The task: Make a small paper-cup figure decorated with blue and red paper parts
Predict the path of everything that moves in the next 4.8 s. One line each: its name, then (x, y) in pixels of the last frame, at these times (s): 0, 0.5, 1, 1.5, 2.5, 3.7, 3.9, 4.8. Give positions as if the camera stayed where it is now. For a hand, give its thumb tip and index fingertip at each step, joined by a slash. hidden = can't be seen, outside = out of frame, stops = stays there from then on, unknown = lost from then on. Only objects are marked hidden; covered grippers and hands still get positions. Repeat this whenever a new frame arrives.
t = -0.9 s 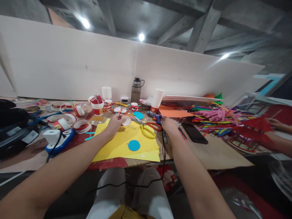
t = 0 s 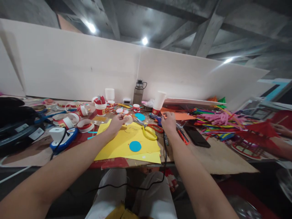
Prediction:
yellow-handled scissors: (147, 129) (147, 129) (147, 129) (147, 129) (147, 129) (145, 114) (146, 115) (145, 118)
white paper cup bottom piece: (128, 120) (129, 121) (131, 123) (139, 117) (131, 120) (124, 117) (123, 116) (125, 114)
left hand: (130, 118)/(127, 118) (131, 118)/(128, 119) (133, 118)/(130, 119) (134, 120)/(130, 122) (132, 119)/(128, 120) (125, 117)/(124, 115) (125, 116)/(126, 112) (124, 110)/(127, 109)
right hand: (164, 116)/(163, 114) (139, 115)/(138, 114) (135, 120)/(133, 120) (140, 117)/(141, 118) (146, 114)/(146, 116) (146, 119)/(145, 110) (145, 121)/(142, 111) (140, 121)/(139, 117)

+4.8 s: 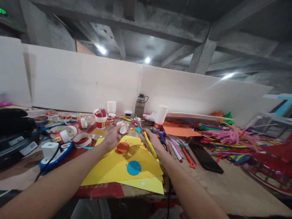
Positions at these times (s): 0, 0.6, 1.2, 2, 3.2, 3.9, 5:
yellow-handled scissors: (145, 135) (145, 137) (144, 140) (145, 139) (140, 140) stops
white paper cup bottom piece: (124, 129) (124, 128) (123, 127) (126, 126) (123, 121) stops
left hand: (123, 124)/(127, 123) (121, 123)/(126, 122) (120, 123)/(126, 119) (123, 123)/(126, 123) (123, 123)/(125, 117) stops
right hand: (139, 137)/(139, 132) (138, 139)/(138, 136) (138, 139)/(139, 139) (138, 138)/(139, 139) (135, 141)/(137, 144) (134, 142)/(134, 143) (133, 142)/(134, 143)

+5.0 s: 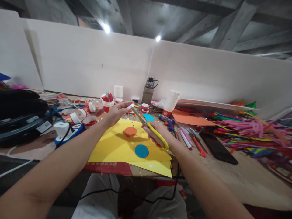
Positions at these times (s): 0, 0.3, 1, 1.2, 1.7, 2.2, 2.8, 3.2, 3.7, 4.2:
left hand: (131, 109)/(134, 103) (131, 109)/(134, 103) (130, 108)/(133, 103) (130, 108)/(133, 103) (127, 106)/(131, 101) (128, 110)/(133, 104) (129, 110)/(133, 104) (129, 110)/(133, 104) (129, 106)/(132, 103) (129, 105)/(131, 110)
right hand: (142, 128)/(142, 129) (142, 129)/(143, 130) (143, 128)/(145, 132) (143, 128)/(144, 132) (143, 129)/(142, 129) (142, 129)/(142, 131) (142, 128)/(143, 131) (142, 128)/(144, 132) (142, 129)/(143, 131) (147, 126)/(146, 120)

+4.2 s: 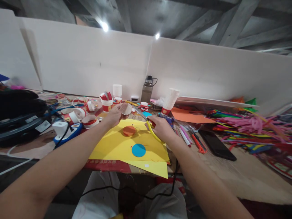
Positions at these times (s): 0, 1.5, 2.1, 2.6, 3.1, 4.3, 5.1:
left hand: (128, 103)/(130, 109) (129, 107)/(130, 109) (129, 107)/(129, 106) (128, 108)/(129, 106) (128, 108)/(129, 106) (129, 106)/(130, 108) (132, 108)/(132, 109)
right hand: (146, 124)/(145, 118) (150, 124)/(146, 116) (152, 121)/(148, 113) (154, 119)/(149, 112) (154, 119)/(149, 112) (154, 123)/(148, 113) (153, 124)/(147, 118)

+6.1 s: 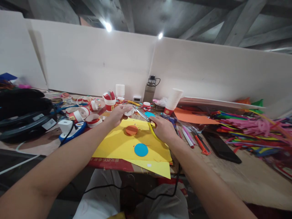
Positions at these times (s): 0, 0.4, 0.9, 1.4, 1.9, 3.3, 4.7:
white paper cup bottom piece: (129, 111) (129, 112) (129, 112) (128, 113) (127, 112) (128, 112) (135, 114)
left hand: (134, 107)/(132, 110) (134, 109)/(133, 112) (134, 109)/(133, 111) (132, 110)/(131, 111) (131, 110)/(130, 110) (132, 110)/(131, 111) (138, 112)/(134, 109)
right hand: (154, 125)/(148, 117) (154, 126)/(149, 118) (154, 126)/(148, 118) (153, 126)/(147, 119) (151, 126)/(146, 120) (151, 126)/(146, 120) (148, 122)/(149, 116)

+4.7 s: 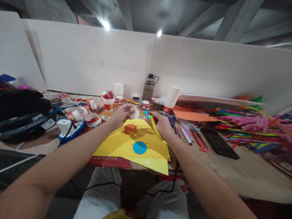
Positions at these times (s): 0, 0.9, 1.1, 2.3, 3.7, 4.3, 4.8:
white paper cup bottom piece: (133, 113) (140, 117) (134, 109) (129, 106) stops
left hand: (136, 110)/(132, 108) (144, 118)/(139, 116) (137, 110)/(132, 108) (132, 106)/(125, 107) stops
right hand: (146, 120)/(147, 114) (145, 121)/(145, 112) (146, 118)/(147, 111) (141, 125)/(147, 131) stops

